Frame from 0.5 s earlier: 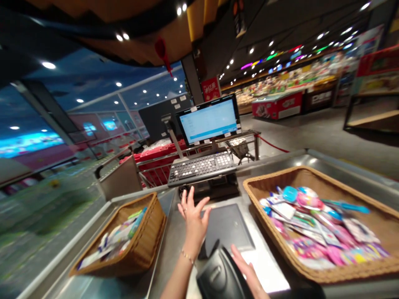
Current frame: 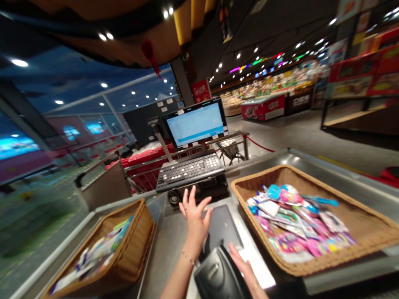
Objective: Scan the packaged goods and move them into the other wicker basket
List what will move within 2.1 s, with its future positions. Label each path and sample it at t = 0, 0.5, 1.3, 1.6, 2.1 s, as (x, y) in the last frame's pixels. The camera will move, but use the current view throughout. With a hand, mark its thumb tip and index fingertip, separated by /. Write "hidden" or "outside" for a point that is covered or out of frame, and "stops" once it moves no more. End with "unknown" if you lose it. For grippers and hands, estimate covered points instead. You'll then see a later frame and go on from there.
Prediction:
black handheld barcode scanner: hidden hidden (254, 264) (258, 264) (268, 264)
left hand: (207, 207)/(211, 200) (223, 204)/(227, 198) (253, 203)/(257, 197) (264, 204)/(269, 197) (279, 207)/(284, 198)

